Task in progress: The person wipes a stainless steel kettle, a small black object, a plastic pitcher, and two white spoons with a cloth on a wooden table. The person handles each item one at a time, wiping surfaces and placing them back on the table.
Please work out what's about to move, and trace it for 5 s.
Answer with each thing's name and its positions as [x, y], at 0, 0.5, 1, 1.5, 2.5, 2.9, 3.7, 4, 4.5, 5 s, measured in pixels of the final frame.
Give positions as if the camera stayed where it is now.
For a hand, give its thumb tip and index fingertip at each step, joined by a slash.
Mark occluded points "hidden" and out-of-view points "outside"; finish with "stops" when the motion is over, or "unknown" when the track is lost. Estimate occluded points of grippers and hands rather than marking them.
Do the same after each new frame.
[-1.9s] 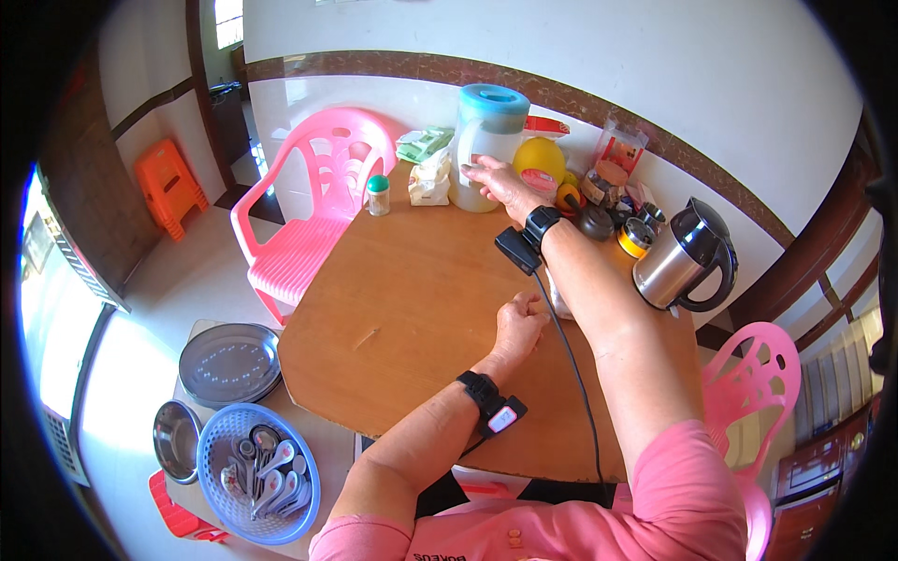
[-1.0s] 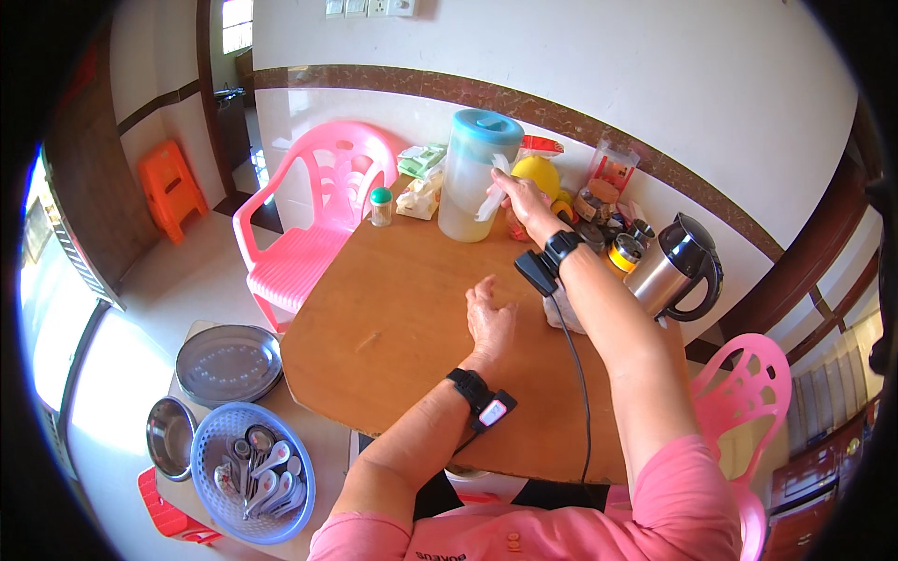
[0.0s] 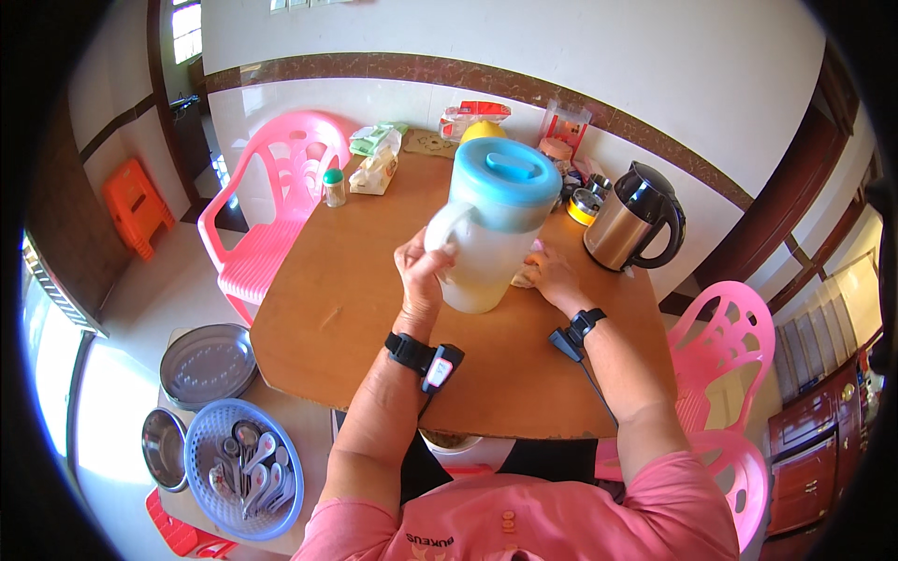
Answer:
pink and white cloth: [528, 269] [627, 221] [480, 188] [516, 161] [525, 156] [515, 164] [528, 180] [544, 166] [526, 159] [495, 206]
left hand: [446, 248]/[451, 243] [451, 237]/[445, 232] [453, 232]/[447, 238] [477, 240]/[467, 223] [478, 240]/[464, 222] [478, 240]/[462, 222] [479, 239]/[465, 224] [480, 239]/[470, 229] [480, 240]/[469, 225] [473, 237]/[461, 239]
right hand: [527, 270]/[531, 265] [632, 239]/[627, 222] [476, 202]/[463, 155] [518, 155]/[509, 139] [531, 147]/[517, 142] [527, 173]/[522, 159] [552, 197]/[536, 189] [560, 174]/[551, 169] [528, 151]/[516, 146] [511, 239]/[500, 202]

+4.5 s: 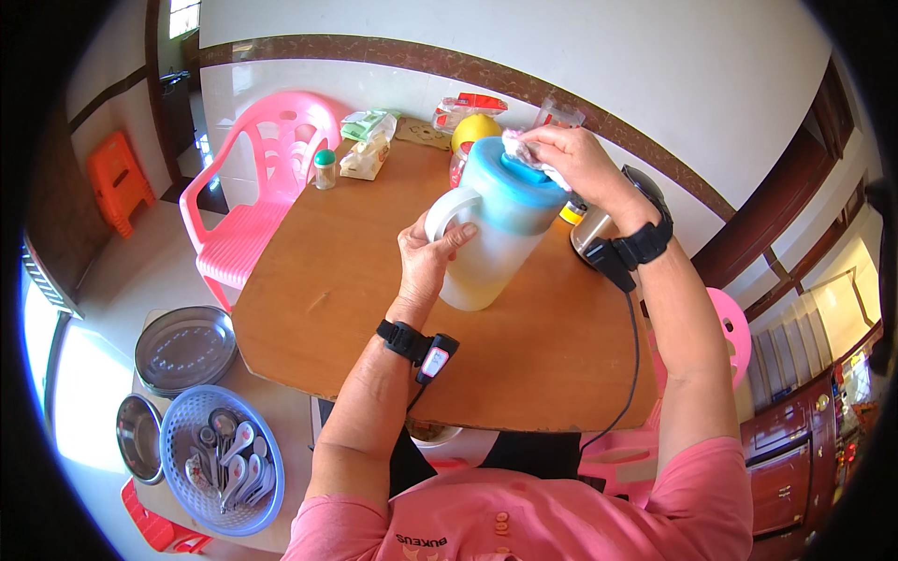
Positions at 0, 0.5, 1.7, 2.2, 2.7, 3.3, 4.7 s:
translucent plastic pitcher with blue lid: [498, 226] [491, 229] [495, 218] [492, 216] [499, 208] stops
pink and white cloth: [528, 153] [498, 195] [511, 266] [537, 204] [495, 275] [505, 200] [508, 255]
left hand: [475, 229]/[463, 214] [468, 226]/[456, 227] [467, 234]/[453, 248] [465, 240]/[461, 240] [471, 238]/[474, 247] [489, 249]/[487, 251] [448, 225]/[448, 220]
right hand: [530, 145]/[517, 139] [511, 229]/[504, 192] [518, 251]/[503, 269] [521, 225]/[553, 193] [491, 261]/[492, 266] [509, 215]/[515, 196] [503, 263]/[513, 249]

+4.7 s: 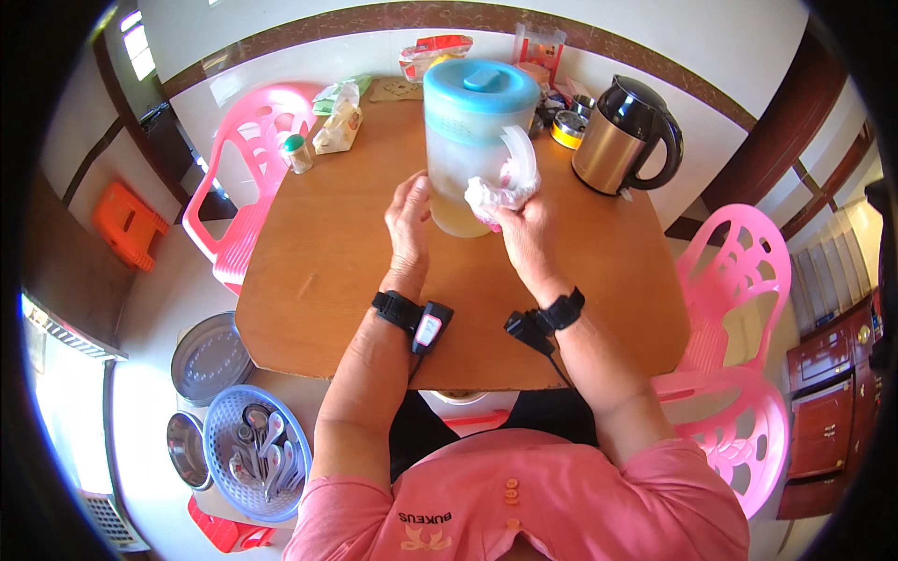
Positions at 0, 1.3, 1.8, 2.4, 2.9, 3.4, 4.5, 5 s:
translucent plastic pitcher with blue lid: [474, 146] [482, 161] [483, 159] [486, 159] [490, 154] [504, 145] [500, 142] [505, 133]
pink and white cloth: [494, 196] [517, 202] [527, 179] [529, 189] [503, 237] [520, 189] [537, 194] [513, 195]
left hand: [419, 179]/[425, 172] [449, 191]/[435, 170] [448, 192]/[437, 169] [455, 194]/[436, 171] [446, 191]/[439, 168] [468, 201]/[458, 176] [456, 194]/[456, 179] [468, 202]/[469, 187]
right hand: [489, 206]/[498, 189] [530, 192]/[548, 166] [542, 167]/[545, 144] [541, 178]/[544, 156] [513, 221]/[520, 209] [534, 172]/[543, 164] [549, 173]/[535, 177] [521, 184]/[535, 169]

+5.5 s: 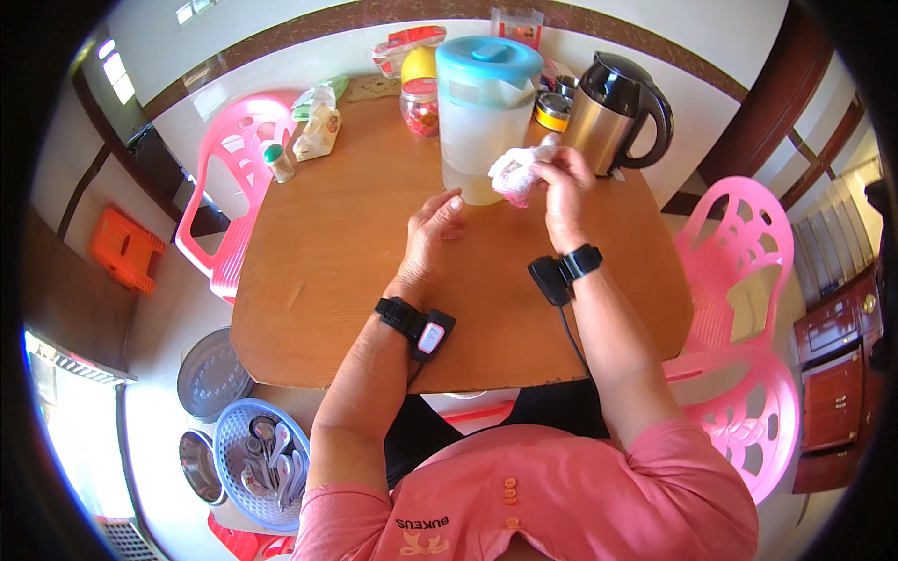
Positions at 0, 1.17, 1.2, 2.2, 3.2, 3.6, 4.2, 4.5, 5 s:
translucent plastic pitcher with blue lid: [484, 119] [470, 120] [465, 121] [370, 105] [360, 82] stops
pink and white cloth: [516, 173] [512, 166] [507, 167] [380, 195] [359, 169] [413, 159] [418, 159] [477, 177] [636, 223]
left hand: [454, 199]/[458, 194] [444, 190]/[437, 186] [439, 189]/[431, 186] [366, 195]/[367, 195] [374, 199]/[373, 197] [374, 197]/[376, 195] [379, 196]/[383, 195] stops
right hand: [534, 162]/[545, 155] [517, 146]/[505, 141] [510, 154]/[500, 141] [385, 188]/[383, 177] [375, 172]/[369, 154] [441, 172]/[439, 162] [420, 172]/[413, 165] [486, 192]/[473, 183] [619, 245]/[626, 230]

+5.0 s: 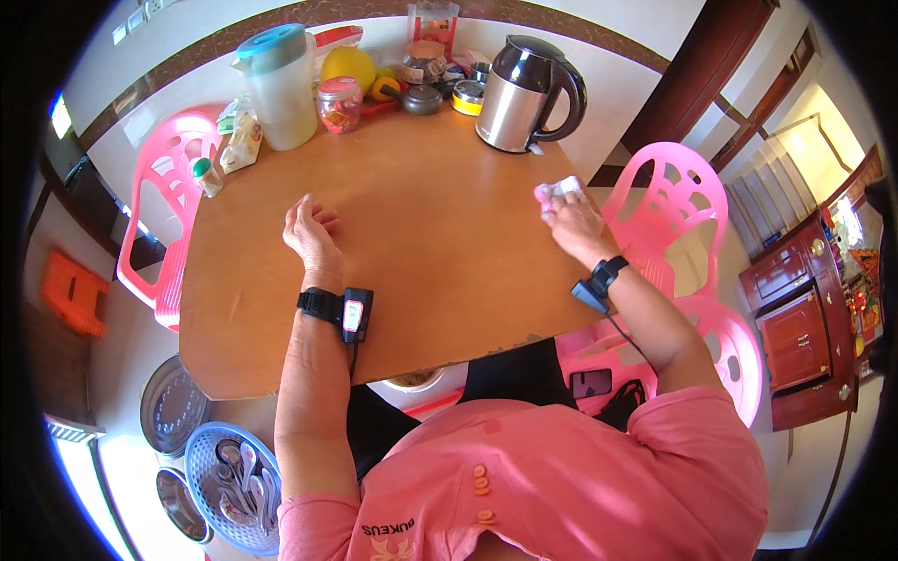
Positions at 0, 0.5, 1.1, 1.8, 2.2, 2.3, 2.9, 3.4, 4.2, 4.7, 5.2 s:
pink and white cloth: [558, 194] [481, 251] [379, 228] [391, 255] [390, 256] [390, 257] [395, 257] [393, 252] [398, 243] [402, 239] [407, 238]
left hand: [306, 197]/[310, 195] [308, 195]/[311, 196] [321, 193]/[328, 193] [360, 194]/[361, 169] unknown
right hand: [544, 216]/[550, 201] [495, 265]/[483, 250] [383, 222]/[377, 216] [365, 221]/[362, 228] [367, 224]/[362, 229] [366, 224]/[360, 226] [370, 220]/[366, 223] [378, 214]/[366, 214] [391, 204]/[378, 201] [394, 203]/[382, 198] [397, 201]/[387, 198]

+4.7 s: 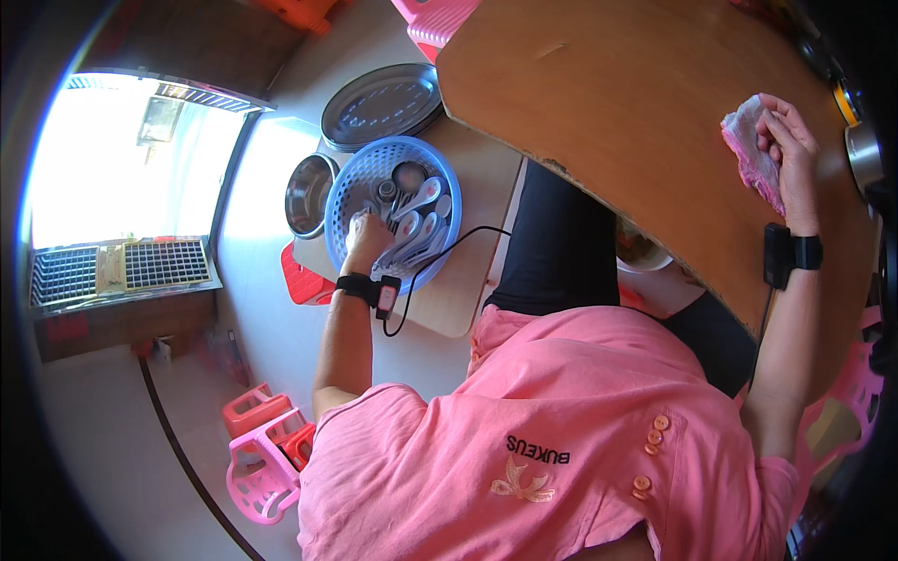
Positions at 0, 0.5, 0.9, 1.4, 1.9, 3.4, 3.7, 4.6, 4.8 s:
white soup spoon with red pattern: [406, 229] [406, 229] [406, 229] [408, 229] [389, 227] [718, 65] [718, 68] [686, 70] [688, 69]
left hand: [386, 237]/[381, 233] [398, 256]/[392, 248] [407, 258]/[400, 248] [412, 243]/[404, 252] [389, 237]/[384, 255] [701, 63]/[690, 87] [691, 64]/[680, 78] [656, 78]/[641, 87] [658, 66]/[646, 83]
right hand: [769, 113]/[759, 97] [771, 115]/[762, 101] [772, 114]/[763, 101] [771, 116]/[763, 102] [766, 117]/[759, 104] [734, 138]/[737, 125] [736, 134]/[737, 121] [747, 126]/[741, 113] [748, 130]/[744, 118]

